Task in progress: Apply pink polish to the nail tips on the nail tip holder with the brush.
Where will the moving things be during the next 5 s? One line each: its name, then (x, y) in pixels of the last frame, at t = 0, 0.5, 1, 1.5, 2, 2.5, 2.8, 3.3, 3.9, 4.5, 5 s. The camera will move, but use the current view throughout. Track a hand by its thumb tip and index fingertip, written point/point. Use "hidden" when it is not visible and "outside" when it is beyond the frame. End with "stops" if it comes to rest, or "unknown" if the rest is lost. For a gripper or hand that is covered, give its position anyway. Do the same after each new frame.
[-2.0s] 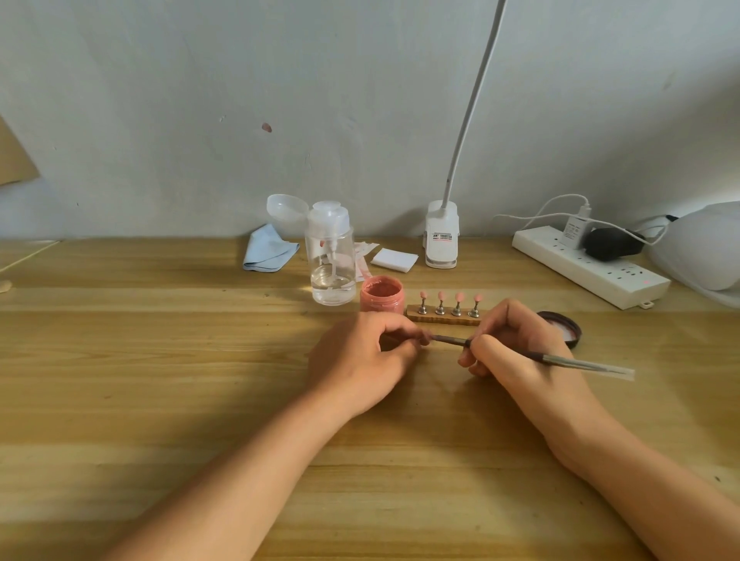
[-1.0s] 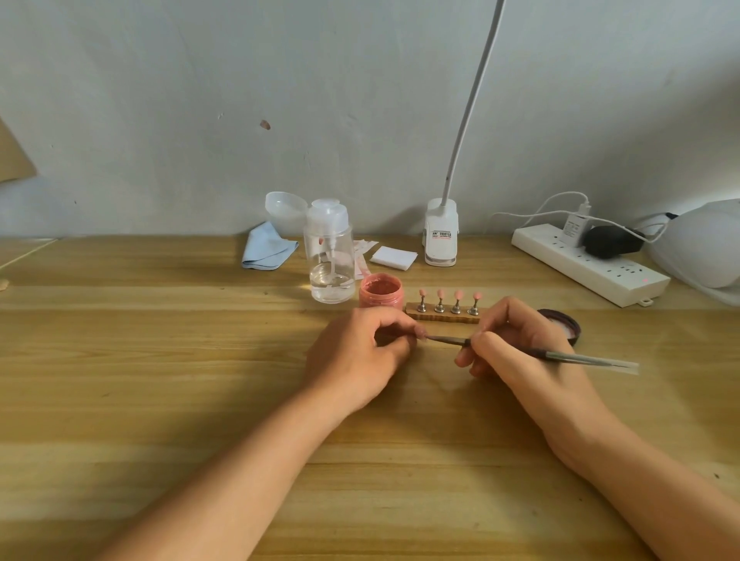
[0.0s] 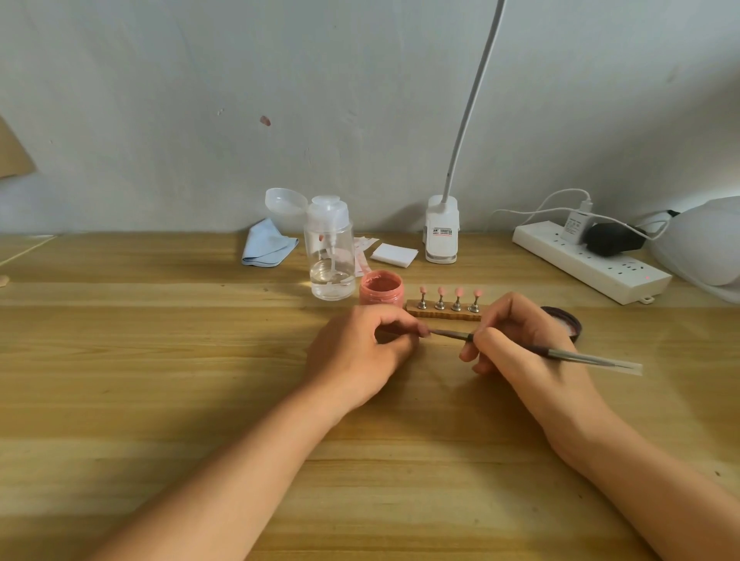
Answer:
thin nail brush: (535, 349) (537, 350) (543, 348) (546, 344) (540, 345) (539, 348) (535, 304) (424, 244) (552, 323) (534, 337) (537, 335)
right hand: (475, 333)/(477, 335) (475, 335)/(477, 335) (479, 327)/(481, 331) (482, 325)/(486, 335) (480, 330)/(486, 336) (477, 332)/(487, 336) (482, 297)/(477, 288) (408, 251)/(407, 256) (489, 318)/(484, 319) (465, 340)/(470, 337) (471, 337)/(472, 332)

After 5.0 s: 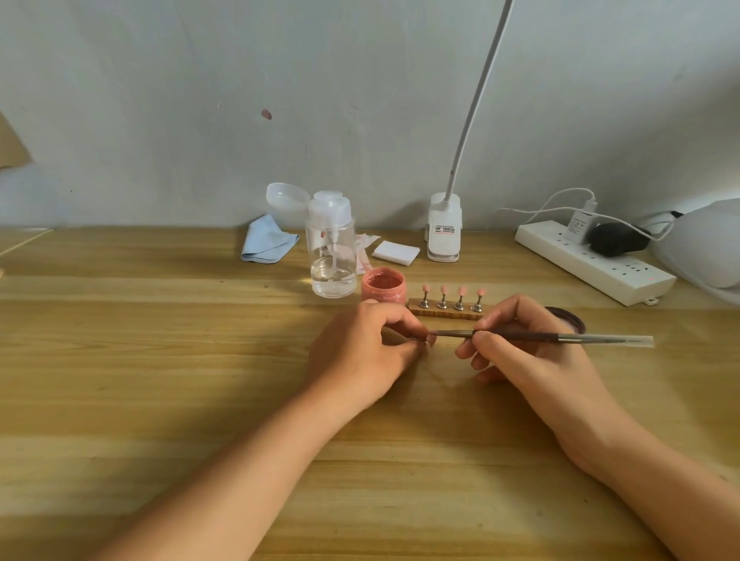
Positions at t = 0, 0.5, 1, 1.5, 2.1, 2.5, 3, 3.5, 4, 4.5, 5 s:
thin nail brush: (542, 337) (544, 336) (541, 334) (542, 336) (552, 331) (545, 350) (534, 354) (537, 356) (555, 349) (447, 255) (488, 280)
nail tip on small metal stand: (429, 339) (428, 337) (428, 338) (427, 336) (426, 329) (424, 328) stops
left hand: (433, 341)/(428, 337) (436, 336)/(427, 337) (433, 339)/(428, 335) (435, 338)/(428, 337) (428, 330)/(432, 325) (428, 332)/(431, 327) (429, 328)/(430, 324) (426, 330)/(426, 323) (427, 330)/(433, 320) (424, 335)/(427, 336) (423, 331)/(424, 329)
right hand: (475, 337)/(477, 332) (475, 334)/(480, 332) (474, 328)/(482, 335) (479, 333)/(484, 334) (488, 318)/(482, 320) (487, 320)/(488, 328) (480, 327)/(483, 335) (478, 331)/(481, 337) (494, 317)/(497, 315) (428, 258)/(430, 259) (475, 268)/(463, 271)

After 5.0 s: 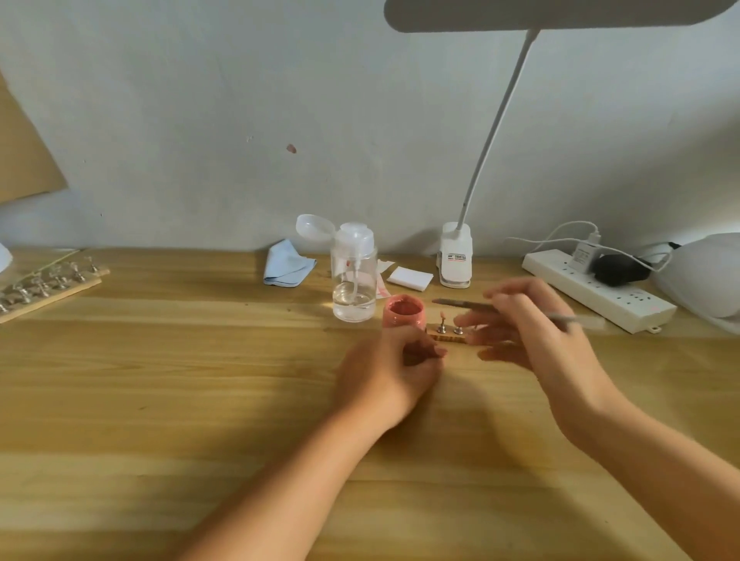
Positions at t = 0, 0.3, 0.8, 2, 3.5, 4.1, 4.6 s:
thin nail brush: (506, 310) (560, 373) (555, 376) (553, 378) (567, 375) (564, 374) (555, 377)
left hand: (443, 356)/(445, 354) (447, 357)/(447, 352) (448, 356)/(446, 348) (449, 356)/(447, 348) (457, 357)/(443, 356) (460, 355)/(442, 357) (456, 361)/(442, 358)
right hand: (495, 299)/(484, 301) (508, 348)/(507, 351) (504, 359)/(508, 364) (503, 357)/(509, 366) (516, 353)/(516, 360) (513, 351)/(514, 359) (504, 355)/(507, 362)

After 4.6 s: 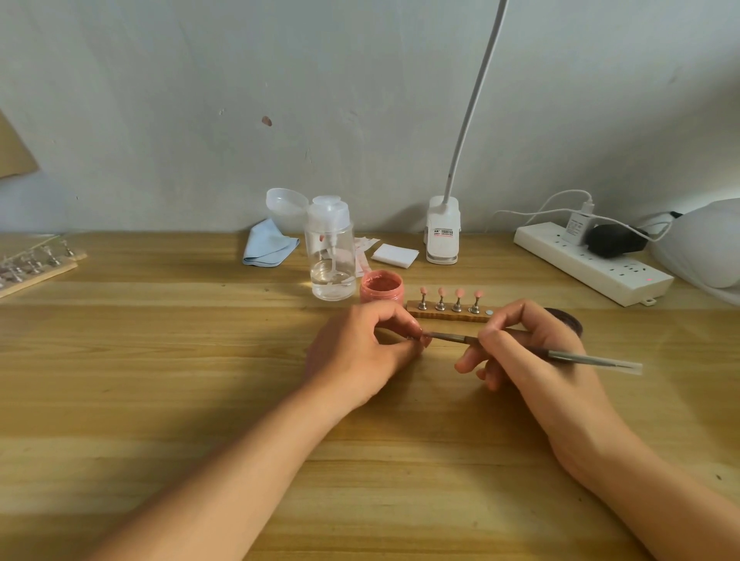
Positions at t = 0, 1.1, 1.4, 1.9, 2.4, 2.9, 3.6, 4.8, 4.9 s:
thin nail brush: (533, 350) (553, 348) (546, 349) (545, 349) (548, 349) (553, 347) (546, 349) stops
nail tip on small metal stand: (423, 339) (424, 319) (424, 318) (424, 318) (425, 319) (424, 321) (430, 333) stops
left hand: (433, 337)/(419, 334) (436, 330)/(431, 312) (433, 328)/(428, 313) (434, 327)/(427, 311) (432, 326)/(429, 311) (426, 327)/(428, 315) (431, 336)/(427, 326) stops
right hand: (480, 329)/(484, 337) (490, 322)/(492, 329) (486, 328)/(491, 338) (486, 329)/(493, 336) (489, 330)/(495, 336) (496, 325)/(500, 333) (488, 328)/(491, 338) stops

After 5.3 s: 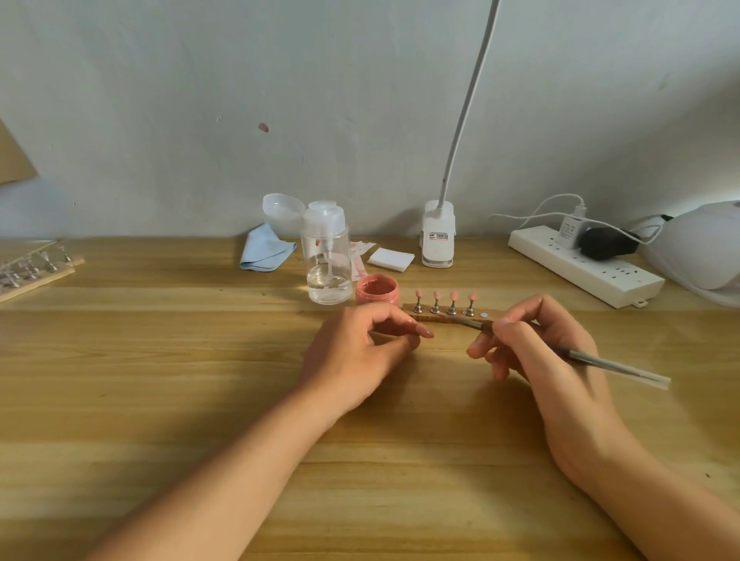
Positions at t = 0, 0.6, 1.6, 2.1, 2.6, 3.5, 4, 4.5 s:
thin nail brush: (555, 350) (537, 349) (549, 341) (566, 343) (528, 354) (558, 303) (527, 312) (543, 329)
black jar lid: (563, 324) (563, 324) (563, 324) (563, 324) (563, 324) hidden hidden (539, 324)
nail tip on small metal stand: (423, 331) (424, 333) (422, 330) (426, 331) (449, 335) (497, 287) (486, 305) (488, 306)
left hand: (422, 334)/(429, 326) (423, 335)/(429, 328) (431, 331)/(429, 326) (437, 334)/(439, 331) (444, 346)/(450, 331) (425, 311)/(431, 307) (399, 297)/(362, 288) (401, 311)/(356, 279)
right hand: (496, 323)/(497, 331) (481, 323)/(482, 335) (493, 313)/(495, 329) (512, 321)/(515, 341) (461, 344)/(479, 318) (490, 295)/(524, 273) (484, 309)/(505, 285) (509, 320)/(545, 288)

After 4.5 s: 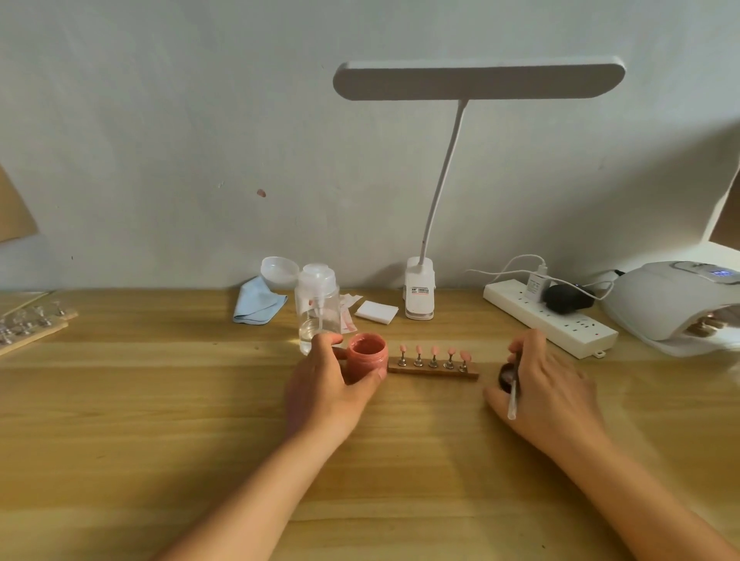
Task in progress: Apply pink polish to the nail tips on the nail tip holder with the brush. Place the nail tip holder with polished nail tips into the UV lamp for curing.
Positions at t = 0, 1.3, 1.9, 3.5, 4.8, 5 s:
thin nail brush: (515, 382) (447, 371) (393, 394) (361, 398) stops
pink polish jar: (367, 356) (408, 377) (339, 360) (342, 360) stops
black jar lid: (510, 378) (411, 349) (334, 343) (342, 342) stops
wooden nail tip holder: (432, 370) (432, 370) (432, 370) outside (726, 330) (724, 337)
nail tip on small metal stand: (465, 361) (465, 361) (465, 361) outside hidden hidden
left hand: (387, 366)/(345, 335) (434, 393)/(406, 333) (357, 358)/(322, 332) (367, 358)/(319, 330) (547, 390)/(509, 357) (694, 393)/(652, 388)
right hand: (485, 374)/(514, 344) (380, 355)/(424, 339) (390, 396)/(367, 366) outside (698, 341)/(721, 348) (707, 342)/(733, 340)

